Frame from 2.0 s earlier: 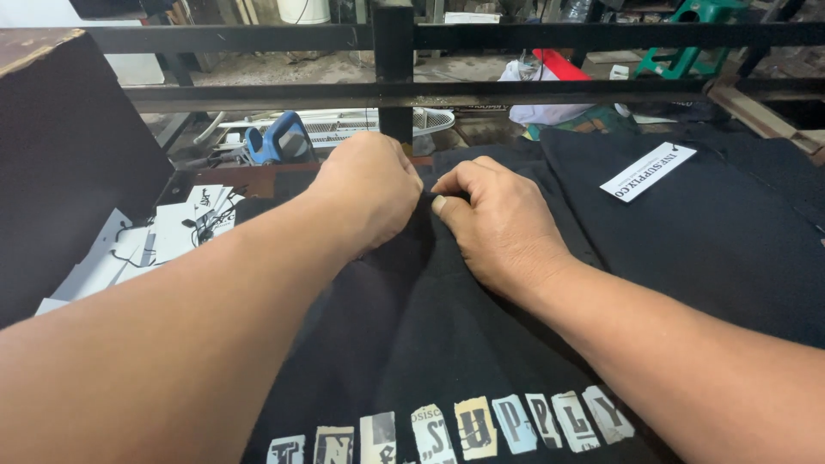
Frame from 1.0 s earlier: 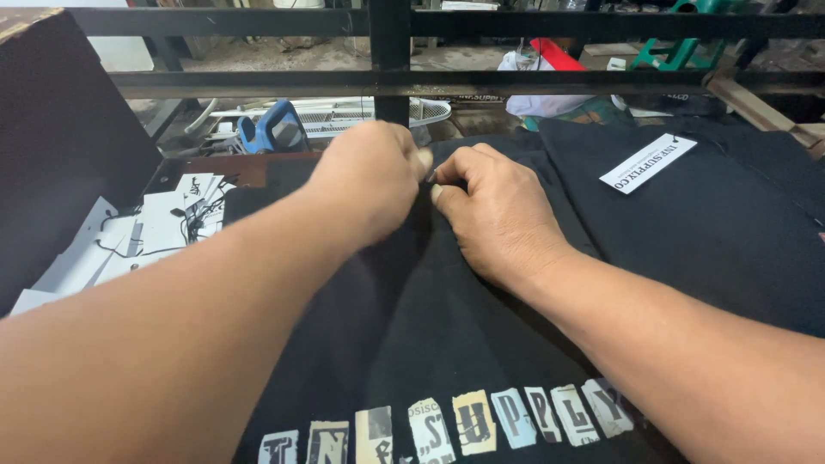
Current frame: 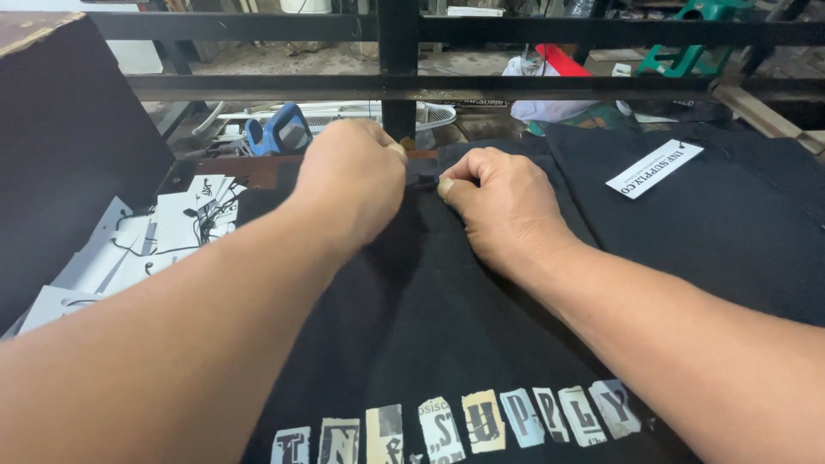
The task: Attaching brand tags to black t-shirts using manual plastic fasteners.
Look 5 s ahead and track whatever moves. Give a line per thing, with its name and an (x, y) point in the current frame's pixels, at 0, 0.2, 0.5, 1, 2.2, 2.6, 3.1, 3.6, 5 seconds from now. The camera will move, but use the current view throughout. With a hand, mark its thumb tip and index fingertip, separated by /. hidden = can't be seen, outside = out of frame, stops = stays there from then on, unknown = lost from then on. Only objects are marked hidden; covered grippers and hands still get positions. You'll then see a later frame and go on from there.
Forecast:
left hand: (385, 150)/(396, 159) (387, 162)/(390, 157) (382, 177)/(385, 171) (401, 176)/(401, 183) (396, 166)/(402, 171) (396, 172)/(404, 180) (402, 178)/(409, 181) (411, 167)/(415, 176) (418, 158)/(419, 160)
right hand: (457, 182)/(445, 191) (457, 182)/(445, 192) (458, 182)/(444, 191) (453, 181)/(442, 191) (454, 180)/(443, 195) (453, 181)/(441, 195) (456, 180)/(442, 195) (457, 183)/(442, 196) (450, 171)/(431, 172)

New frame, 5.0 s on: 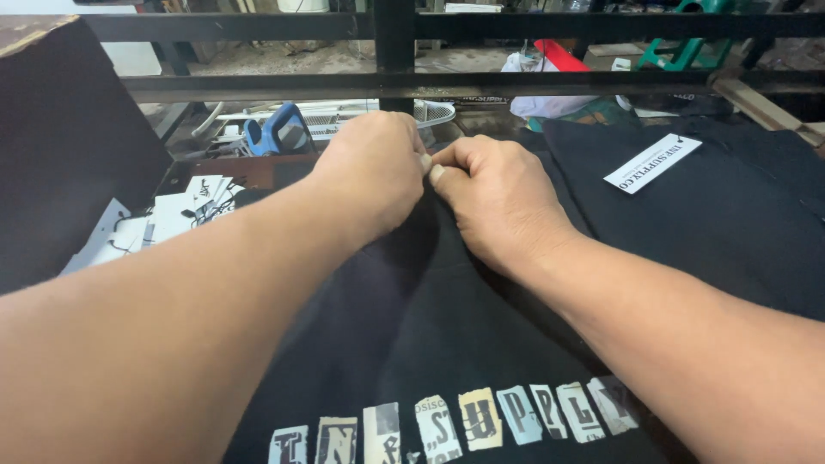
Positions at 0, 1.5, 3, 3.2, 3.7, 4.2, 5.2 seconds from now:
left hand: (412, 156)/(413, 158) (380, 162)/(388, 170) (403, 181)/(402, 184) (398, 183)/(402, 184) (400, 167)/(412, 173) (372, 163)/(377, 154) (400, 177)/(404, 182)
right hand: (443, 168)/(425, 170) (445, 183)/(428, 186) stops

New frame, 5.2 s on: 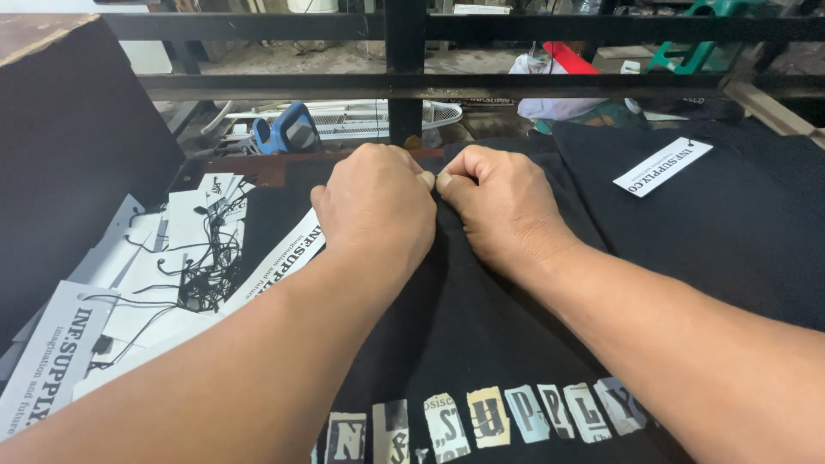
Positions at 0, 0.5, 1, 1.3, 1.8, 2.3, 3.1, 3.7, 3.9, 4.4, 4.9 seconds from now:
black t-shirt with collage lettering: (443, 348) (443, 348) (443, 348) (444, 349) (444, 348) (439, 348) (456, 340) (438, 338) (449, 352) (457, 363) (465, 362)
white brand tag with black string: (277, 263) (277, 263) (277, 263) (277, 263) (277, 263) (298, 235) (335, 216) (361, 202) stops
left hand: (412, 177)/(416, 183) (412, 189)/(416, 191) (411, 182)/(412, 189) (411, 186)/(414, 192) (414, 178)/(413, 186) (422, 173)/(421, 179) (401, 170)/(407, 165) (569, 308)/(569, 197) (573, 311)/(565, 269) outside/(590, 361) outside/(607, 421)
right hand: (452, 177)/(439, 192) (451, 184)/(439, 181) (445, 179)/(433, 175) (437, 172)/(432, 181) (447, 168)/(444, 184) (521, 152)/(522, 163) (588, 180)/(573, 178) (588, 204)/(574, 221) (607, 246)/(579, 263) (619, 315)/(607, 326) (659, 312)/(651, 313)

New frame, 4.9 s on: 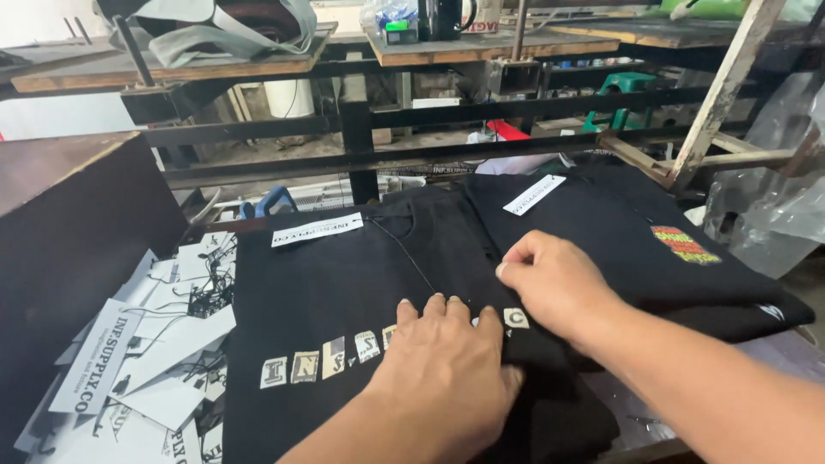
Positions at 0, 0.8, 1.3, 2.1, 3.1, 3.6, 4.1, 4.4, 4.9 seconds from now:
black t-shirt with collage lettering: (393, 329) (363, 328) (392, 333) (563, 256) (585, 234) (575, 242) stops
white brand tag with black string: (317, 229) (316, 230) (332, 228) (505, 179) (517, 176) stops
left hand: (517, 367)/(480, 344) (432, 302)/(448, 297) (485, 292)/(474, 305) (696, 229)/(667, 240) (609, 256)/(569, 210) (557, 283)/(571, 243) (307, 264)/(304, 242) (150, 306)/(175, 284) (141, 335)/(131, 337)
right hand: (504, 270)/(504, 275) (484, 186)/(466, 228) (463, 212)/(449, 177) (623, 167)/(613, 135) (618, 197)/(629, 180) (652, 203)/(650, 179) (414, 236)/(399, 215) (346, 266)/(337, 251) (346, 266)/(336, 253)

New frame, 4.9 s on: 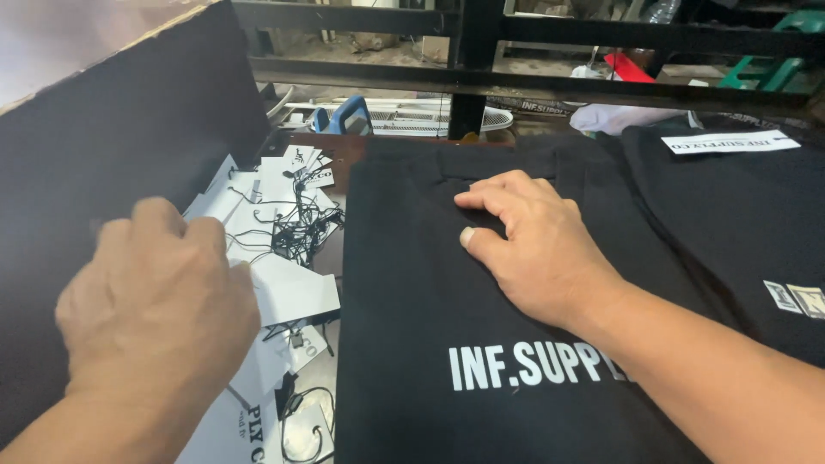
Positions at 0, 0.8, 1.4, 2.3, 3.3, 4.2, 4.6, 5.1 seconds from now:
white brand tag with black string: hidden (228, 249) (179, 219) (169, 190) hidden (312, 262) stops
left hand: (216, 272)/(205, 267) (229, 269)/(208, 233) (171, 219)/(196, 203) (175, 162)/(203, 152) (417, 196)/(401, 125) (515, 195)/(519, 190) (509, 191)/(506, 205) (479, 163)/(473, 174)
right hand: (472, 233)/(455, 208) (473, 232)/(456, 208) (329, 246)/(318, 195) (273, 234)/(276, 251) (509, 198)/(493, 205) (527, 190)/(528, 194) (523, 194)/(543, 200) (503, 177)/(501, 180)

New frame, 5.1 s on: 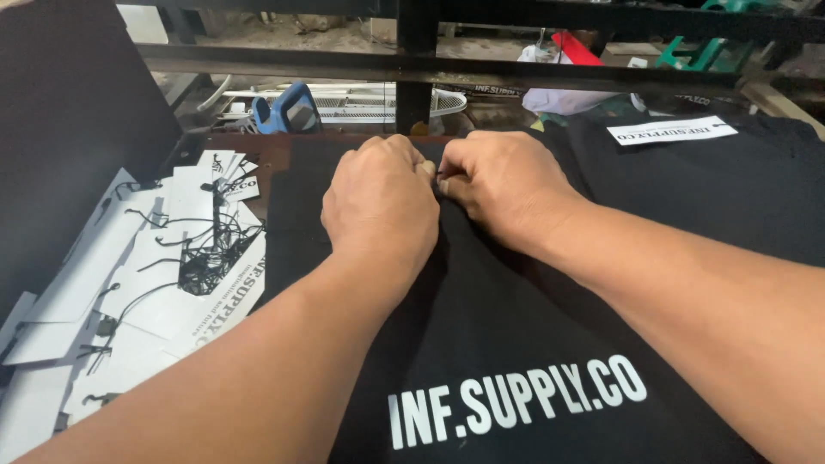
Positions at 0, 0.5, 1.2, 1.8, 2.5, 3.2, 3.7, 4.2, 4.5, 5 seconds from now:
left hand: (420, 165)/(415, 177) (400, 163)/(399, 172) (434, 179)/(439, 194) (428, 175)/(431, 187) (414, 158)/(425, 168) (410, 159)/(423, 172) (409, 167)/(421, 175) (413, 167)/(428, 176) (410, 168)/(430, 176) (412, 163)/(431, 169)
right hand: (448, 178)/(446, 182) (447, 187)/(457, 177) (451, 165)/(466, 169) (477, 189)/(469, 188) (476, 170)/(477, 189) stops

